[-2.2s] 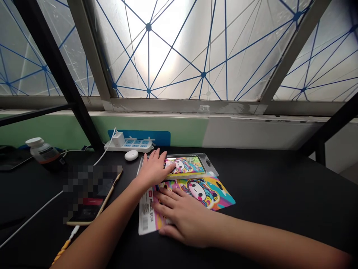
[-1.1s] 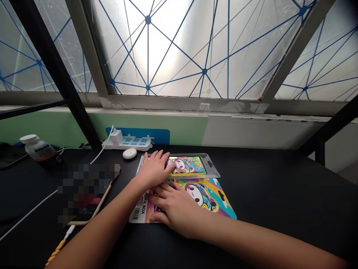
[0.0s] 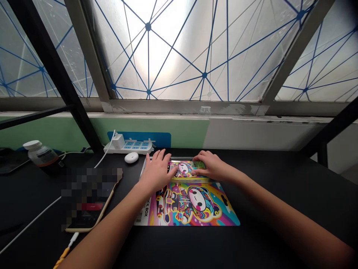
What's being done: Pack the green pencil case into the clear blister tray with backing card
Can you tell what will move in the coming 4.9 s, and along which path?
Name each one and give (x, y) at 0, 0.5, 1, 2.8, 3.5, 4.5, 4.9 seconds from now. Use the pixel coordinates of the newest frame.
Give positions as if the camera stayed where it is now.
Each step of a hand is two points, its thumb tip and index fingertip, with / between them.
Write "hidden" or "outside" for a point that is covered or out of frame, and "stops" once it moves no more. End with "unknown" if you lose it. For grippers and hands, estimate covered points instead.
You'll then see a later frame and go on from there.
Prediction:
green pencil case with cartoon lids: (177, 170) (178, 168) (182, 163) (187, 199) (178, 200) (183, 205) (187, 203)
left hand: (177, 166)/(171, 156) (175, 162)/(167, 160) (171, 170)/(163, 158) (148, 207)/(147, 196) (158, 213)/(150, 185) (146, 210)/(151, 193) (139, 205)/(144, 189)
right hand: (191, 171)/(193, 163) (191, 171)/(194, 162) (207, 169)/(202, 161) (227, 214)/(224, 197) (197, 198)/(197, 187) outside/(201, 233) (228, 222)/(224, 197)

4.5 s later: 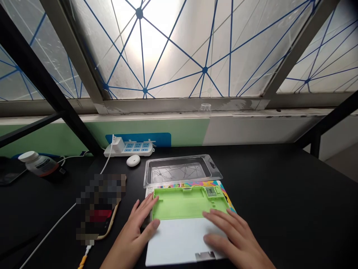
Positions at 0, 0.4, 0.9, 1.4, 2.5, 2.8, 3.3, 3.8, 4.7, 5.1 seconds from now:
green pencil case with cartoon lids: (189, 213) (191, 208) (191, 205) (177, 167) (168, 166) (168, 168) (170, 179) (171, 179) (198, 187) (196, 184)
clear plastic blister tray: (182, 171) (182, 171) (182, 171) (182, 171) (171, 167) (171, 169) (173, 181) (174, 181) (201, 188) (166, 186)
colorful cartoon backing card: (187, 187) (187, 187) (187, 187) (187, 187) (202, 219) (222, 210) (244, 192) (248, 188) (247, 192) (206, 187)
left hand: (153, 218)/(157, 199) (147, 214)/(150, 195) (163, 223)/(151, 194) (163, 180)/(154, 165) (183, 165)/(176, 153) (185, 168)/(179, 155) (188, 182)/(187, 166) (188, 183)/(187, 166) (159, 154)/(166, 152) (155, 154)/(166, 149)
right hand: (211, 268)/(207, 237) (229, 220)/(226, 198) (230, 219)/(227, 198) (204, 174)/(200, 163) (195, 195)/(201, 194) (215, 184)/(221, 186) (218, 172)/(219, 175) (220, 171)/(222, 173) (227, 183)/(222, 172) (183, 180)/(185, 169)

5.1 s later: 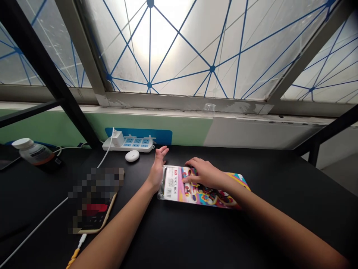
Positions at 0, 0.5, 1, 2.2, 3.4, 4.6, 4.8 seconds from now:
green pencil case with cartoon lids: (196, 184) (194, 181) (192, 177) (194, 175) hidden (183, 175) (186, 176)
clear plastic blister tray: (164, 183) (177, 181) (191, 179) (194, 175) hidden (184, 174) (186, 175)
colorful cartoon backing card: (205, 188) (200, 188) (195, 188) (197, 187) (187, 174) (230, 181) (237, 183)
left hand: (156, 150)/(167, 146) (184, 172)/(177, 165) (189, 185)/(178, 181) (189, 189)/(186, 167) (192, 191)/(183, 163) (191, 186)/(183, 163) (191, 187)/(183, 165)
right hand: (182, 179)/(185, 168) (205, 179)/(210, 173) (212, 188)/(207, 186) (206, 189)/(212, 167) (195, 206)/(189, 176) (214, 196)/(205, 177) (218, 184)/(212, 168)

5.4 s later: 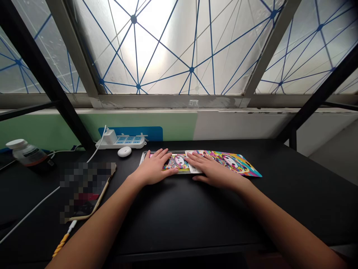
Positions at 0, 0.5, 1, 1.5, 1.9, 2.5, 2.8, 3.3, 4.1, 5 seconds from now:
green pencil case with cartoon lids: (173, 162) (170, 159) (167, 155) (174, 161) (175, 161) (174, 160) (173, 160) (170, 157) (180, 186) (188, 192)
clear plastic blister tray: (176, 164) (173, 161) (169, 157) (177, 162) (173, 160) stops
colorful cartoon backing card: (222, 163) (221, 161) (221, 159) (178, 188) (174, 186) stops
left hand: (178, 170)/(173, 154) (169, 162)/(166, 152) (165, 158)/(162, 150) (173, 163)/(172, 153) (171, 163)/(171, 154) (172, 162)/(170, 155) (171, 161)/(167, 153) (166, 161)/(161, 149) (154, 204)/(149, 177) (156, 211)/(146, 174)
right hand: (195, 177)/(184, 159) (207, 166)/(193, 155) (207, 163)/(191, 152) (146, 211)/(144, 184) (155, 195)/(155, 193) (183, 163)/(185, 155) (183, 163)/(186, 155) (184, 157)/(184, 150) (206, 205)/(200, 181) (216, 169)/(210, 168)

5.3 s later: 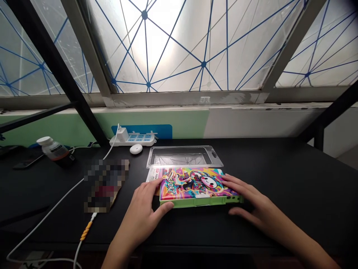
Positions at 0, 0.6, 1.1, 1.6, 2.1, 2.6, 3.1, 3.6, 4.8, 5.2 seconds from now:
green pencil case with cartoon lids: (197, 187) (191, 187) (191, 186) (193, 195) (195, 186) (187, 145) (181, 158) (177, 157) (169, 161) (172, 165)
clear plastic blister tray: (184, 157) (184, 157) (184, 157) (184, 157) (184, 157) (184, 157) (184, 157) (179, 158) (173, 162) (175, 166)
colorful cartoon backing card: (186, 182) (186, 182) (186, 182) (186, 182) (186, 182) (186, 182) (186, 182) (192, 185) (231, 174) (239, 173)
left hand: (168, 200)/(163, 179) (168, 201)/(160, 175) (166, 196)/(162, 170) (165, 197)/(160, 174) (157, 191)/(152, 171) (170, 152)/(160, 136) (172, 160)/(164, 148) (181, 156)/(174, 146) (180, 156)/(176, 157) (187, 163)/(183, 153)
right hand: (232, 204)/(224, 182) (202, 182)/(200, 177) (194, 172)/(194, 172) (230, 228)/(219, 189) (228, 199)/(225, 175) (215, 161)/(214, 144) (206, 165)/(201, 157) (199, 198)/(188, 184) (222, 157)/(228, 164) (210, 160)/(211, 160)

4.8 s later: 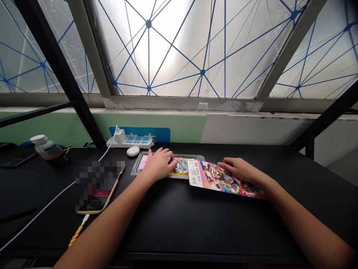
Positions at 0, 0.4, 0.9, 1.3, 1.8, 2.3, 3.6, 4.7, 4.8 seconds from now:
green pencil case with cartoon lids: (166, 164) (169, 168) (171, 169) (171, 170) (189, 176) (190, 175) (193, 161) (190, 169) (190, 167)
clear plastic blister tray: (169, 166) (172, 170) (173, 170) (174, 171) (191, 177) (193, 177) (194, 161) (191, 171) (191, 169)
colorful cartoon backing card: (227, 179) (234, 179) (246, 178) (247, 179) (241, 183) (233, 181) (198, 169) (191, 179) (192, 178)
left hand: (177, 160)/(173, 160) (184, 167)/(180, 157) (185, 169)/(182, 158) (185, 169)/(183, 158) (187, 153)/(190, 151) (161, 140)/(169, 146) (184, 157)/(175, 158) (193, 182)/(184, 156) (195, 182)/(186, 154)
right hand: (218, 163)/(224, 169) (206, 165)/(208, 165) (215, 163)/(217, 165) (215, 162)/(218, 164) (210, 164)/(213, 168) (212, 171)/(211, 161) (209, 161)/(218, 160) (199, 170)/(199, 155) (201, 170)/(201, 155)

